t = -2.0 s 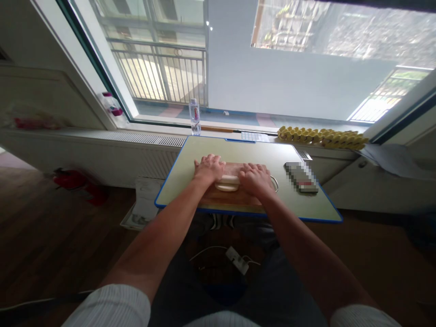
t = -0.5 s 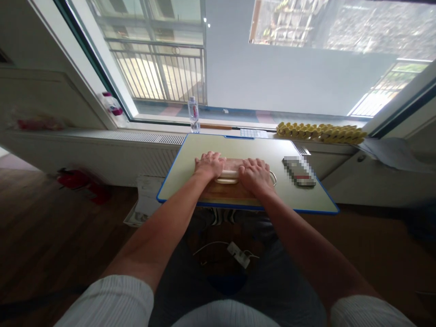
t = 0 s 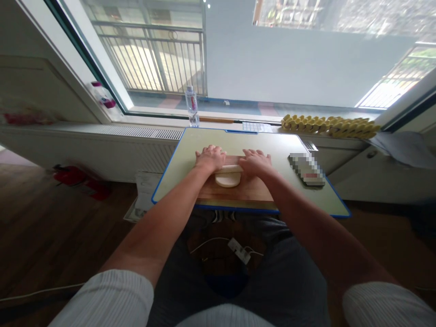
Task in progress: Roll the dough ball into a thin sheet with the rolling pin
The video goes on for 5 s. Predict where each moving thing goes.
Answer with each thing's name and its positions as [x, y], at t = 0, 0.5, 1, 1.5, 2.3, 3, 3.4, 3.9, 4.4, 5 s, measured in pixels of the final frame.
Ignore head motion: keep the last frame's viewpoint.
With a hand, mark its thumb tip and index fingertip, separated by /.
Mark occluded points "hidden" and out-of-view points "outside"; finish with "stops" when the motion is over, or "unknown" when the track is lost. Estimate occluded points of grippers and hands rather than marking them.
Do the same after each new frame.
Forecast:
wooden rolling pin: [232, 168] [235, 172] [235, 173] [235, 168] [235, 178] [234, 170] [233, 167] [233, 169] [232, 180] [232, 187]
left hand: [225, 151]/[223, 152] [229, 160]/[226, 155] [230, 160]/[228, 154] [230, 151]/[227, 148] [227, 168]/[221, 160] [224, 156]/[223, 153] [224, 152]/[222, 151] [224, 155]/[222, 153] [222, 171]/[219, 162] [222, 180]/[218, 165]
right hand: [241, 158]/[243, 150] [240, 162]/[242, 155] [242, 164]/[242, 154] [244, 157]/[245, 149] [247, 166]/[246, 156] [243, 159]/[243, 150] [242, 157]/[244, 148] [243, 157]/[245, 151] [244, 172]/[243, 167] [245, 179]/[248, 169]

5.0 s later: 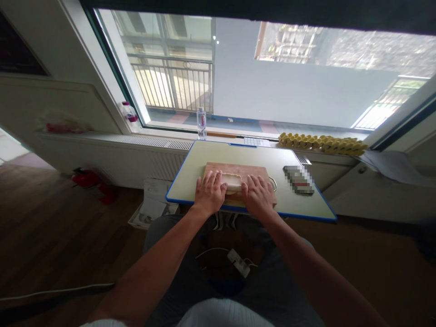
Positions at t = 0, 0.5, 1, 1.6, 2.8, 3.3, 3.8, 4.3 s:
wooden rolling pin: [234, 190] [235, 183] [234, 179] [234, 176] [235, 177] [234, 177] [235, 182] [235, 189]
left hand: [225, 183]/[222, 171] [227, 174]/[225, 168] [227, 169]/[226, 168] [230, 166]/[227, 164] [231, 162]/[226, 159] [229, 166]/[226, 163] [229, 169]/[226, 163] [229, 178]/[225, 168]
right hand: [245, 184]/[247, 176] [245, 176]/[246, 171] [245, 172]/[244, 168] [243, 169]/[243, 165] [243, 167]/[246, 164] [243, 170]/[242, 165] [245, 175]/[245, 176] [246, 185]/[253, 176]

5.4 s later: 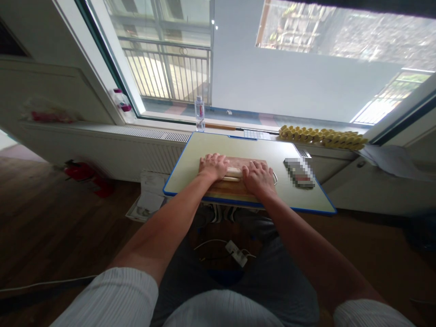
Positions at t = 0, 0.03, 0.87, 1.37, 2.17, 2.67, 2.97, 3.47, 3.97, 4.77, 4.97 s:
wooden rolling pin: [234, 174] [234, 174] [234, 170] [234, 168] [235, 172] [236, 181] [233, 181] [235, 185] [235, 178] [235, 172] [234, 171]
left hand: [228, 161]/[226, 159] [228, 160]/[226, 159] [228, 155]/[226, 154] [226, 152]/[225, 154] [228, 159]/[225, 158] [227, 175]/[220, 163] [227, 176]/[221, 164] [227, 180]/[220, 166] [228, 170]/[223, 160] [231, 161]/[226, 156] [231, 160]/[225, 154]
right hand: [245, 167]/[248, 164] [246, 167]/[248, 165] [246, 162]/[246, 162] [245, 159]/[245, 157] [247, 166]/[246, 166] [247, 177]/[247, 174] [239, 168]/[243, 163] [244, 176]/[244, 168] [242, 167]/[244, 161] [243, 159]/[244, 156] [243, 157]/[244, 155]

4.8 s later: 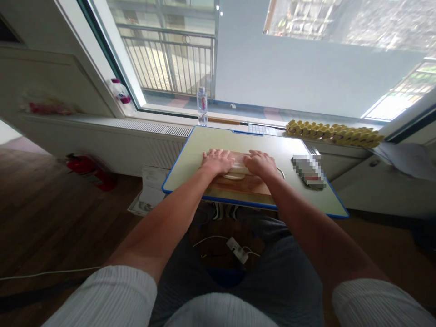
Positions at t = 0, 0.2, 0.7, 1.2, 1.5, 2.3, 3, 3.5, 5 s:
left hand: [235, 158]/[229, 152] [235, 157]/[229, 150] [234, 152]/[229, 148] [232, 149]/[228, 149] [231, 148]/[227, 148] [230, 147]/[227, 148] [232, 155]/[227, 148] [231, 167]/[225, 157] [231, 158]/[227, 153]
right hand: [247, 156]/[248, 153] [248, 154]/[249, 152] [248, 148]/[249, 150] [246, 145]/[250, 148] [245, 144]/[250, 146] [247, 142]/[250, 144] [247, 153]/[251, 153] unknown

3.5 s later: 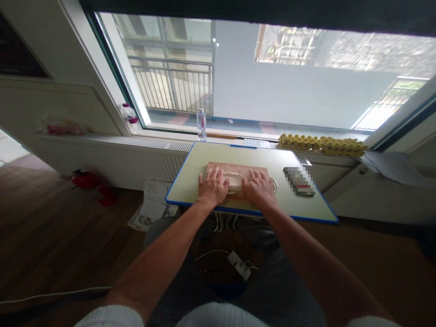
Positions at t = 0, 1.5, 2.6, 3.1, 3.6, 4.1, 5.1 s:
wooden rolling pin: [235, 188] [235, 183] [234, 182] [234, 186] [234, 195] [234, 188] [234, 178]
left hand: [228, 178]/[223, 170] [228, 170]/[225, 166] [229, 171]/[225, 168] [230, 174]/[225, 168] [227, 186]/[224, 175] [228, 178]/[225, 171] [230, 162]/[227, 161]

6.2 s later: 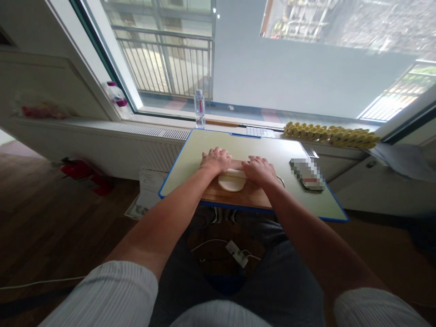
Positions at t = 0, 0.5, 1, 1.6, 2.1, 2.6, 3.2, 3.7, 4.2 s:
wooden rolling pin: [236, 173] [237, 182] [235, 191] [236, 184] [236, 178] [236, 173] [236, 170] [235, 178] [235, 191]
left hand: [231, 156]/[228, 156] [231, 168]/[226, 163] [230, 182]/[221, 168] [231, 172]/[225, 164] [231, 164]/[227, 162] [233, 156]/[228, 155] [232, 151]/[227, 152] [232, 163]/[228, 160] [228, 182]/[224, 169]
right hand: [246, 162]/[248, 159] [246, 175]/[248, 172] [246, 188]/[253, 175] [245, 177]/[251, 170] [246, 169]/[247, 170] [245, 163]/[245, 158] [244, 159]/[245, 156] [244, 172]/[248, 166] [241, 198]/[250, 182]

